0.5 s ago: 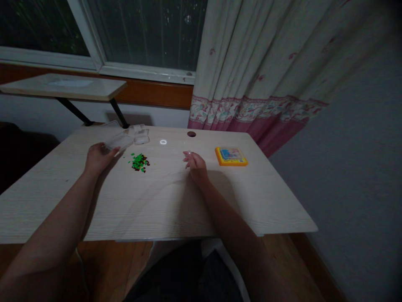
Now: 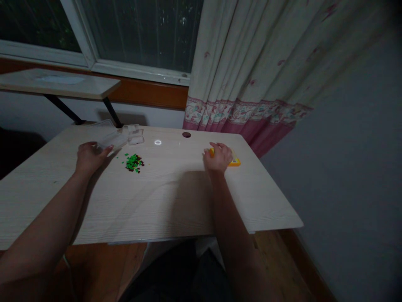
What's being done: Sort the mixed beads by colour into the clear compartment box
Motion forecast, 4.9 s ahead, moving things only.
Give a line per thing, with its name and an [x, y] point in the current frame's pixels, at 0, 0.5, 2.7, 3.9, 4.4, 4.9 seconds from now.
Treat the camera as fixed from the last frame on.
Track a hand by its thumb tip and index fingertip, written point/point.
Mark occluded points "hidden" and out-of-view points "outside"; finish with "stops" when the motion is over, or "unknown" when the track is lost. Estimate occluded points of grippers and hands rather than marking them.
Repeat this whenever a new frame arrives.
clear hinged box for blue beads: [223, 154] [223, 154] [153, 166] [165, 185] [159, 176] [123, 150]
blue beads: [219, 154] [219, 154] [148, 168] [159, 185] [152, 175] [116, 150]
left hand: [113, 147]/[101, 146] [102, 143]/[84, 133] [156, 179]/[158, 164] [156, 202]/[169, 180] [152, 191]/[160, 173] [120, 161]/[121, 144]
right hand: [208, 151]/[210, 144] [216, 152]/[229, 147] [162, 171]/[157, 167] [176, 154]/[175, 161] [188, 146]/[180, 151] [190, 146]/[182, 153]

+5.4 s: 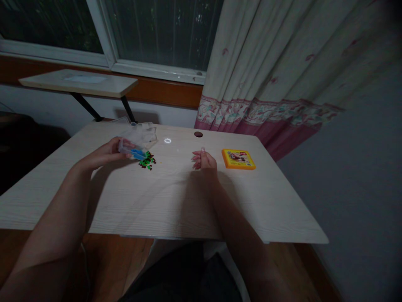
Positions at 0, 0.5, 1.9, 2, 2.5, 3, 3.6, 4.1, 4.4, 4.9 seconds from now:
clear hinged box for blue beads: [134, 148] [131, 146] [146, 146] stops
blue beads: [137, 154] [131, 156] [144, 159] stops
left hand: [134, 155]/[133, 146] [129, 154]/[127, 142] [145, 156]/[143, 137] [146, 156]/[143, 136] [144, 154]/[141, 132] [145, 156]/[144, 134] [145, 156]/[144, 134] [144, 152]/[140, 131] [144, 152]/[140, 132] [145, 154]/[142, 134]

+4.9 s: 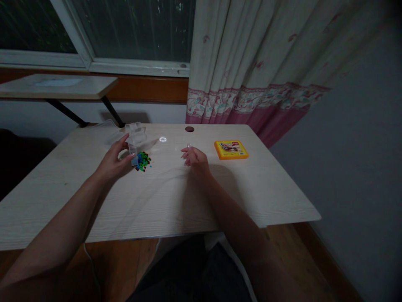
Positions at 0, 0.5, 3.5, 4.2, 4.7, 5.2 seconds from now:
clear hinged box for blue beads: [136, 146] [136, 147] [108, 135] stops
yellow hinged case: [231, 149] [231, 149] [230, 149] [218, 148] [153, 160] [139, 156]
left hand: [135, 156]/[129, 135] [135, 156]/[129, 135] [99, 141]/[84, 132] [141, 157]/[139, 144] [151, 169]/[163, 164] [121, 148]/[156, 151]
right hand: [188, 145]/[181, 152] [188, 145]/[182, 152] [214, 155]/[233, 145] [207, 155]/[219, 145] [153, 182]/[160, 155] [154, 178]/[154, 158]

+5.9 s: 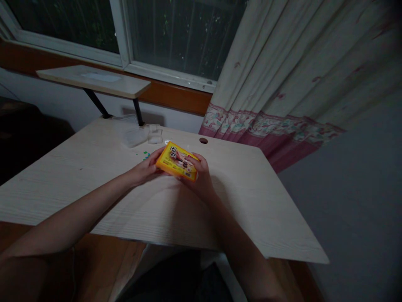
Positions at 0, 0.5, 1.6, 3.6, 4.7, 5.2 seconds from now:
yellow hinged case: [178, 162] [175, 168] [176, 171] [167, 142] [160, 147] [157, 148]
left hand: [159, 164]/[171, 148] [163, 174]/[165, 145] [165, 177]/[166, 148] [148, 145]/[147, 140] [146, 149]/[144, 147] [146, 151]/[144, 148]
right hand: [175, 180]/[184, 159] [174, 183]/[180, 164] [182, 176]/[180, 165] unknown

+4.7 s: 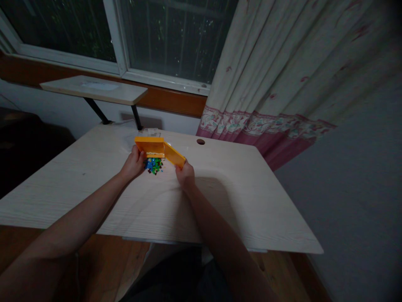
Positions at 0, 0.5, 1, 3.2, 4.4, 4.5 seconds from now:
yellow hinged case: [158, 149] [156, 150] [154, 150] [97, 136] [105, 150] [105, 150]
left hand: [145, 152]/[143, 150] [145, 154]/[144, 152] [143, 154]/[146, 149] [93, 162]/[93, 161] unknown
right hand: [177, 166]/[178, 159] [180, 164]/[177, 164] [181, 165]/[178, 162] [206, 152]/[191, 154] [204, 152]/[189, 154] [203, 152]/[190, 154]

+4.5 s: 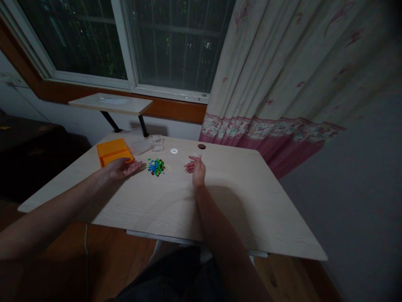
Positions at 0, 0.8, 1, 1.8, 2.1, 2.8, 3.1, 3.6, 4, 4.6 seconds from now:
green and dark beads: [159, 167] [149, 163] [150, 163] [154, 163] stops
left hand: [131, 161]/[136, 158] [172, 168]/[173, 166] [164, 165]/[164, 164] [184, 201]/[185, 182] unknown
right hand: [200, 155]/[189, 157] [194, 156]/[190, 159] [203, 151]/[198, 153] [195, 203]/[202, 185] [196, 202]/[202, 185] [195, 202]/[202, 186] [196, 202]/[202, 186] [203, 197]/[203, 189] [207, 191]/[204, 189] [204, 185]/[202, 184]

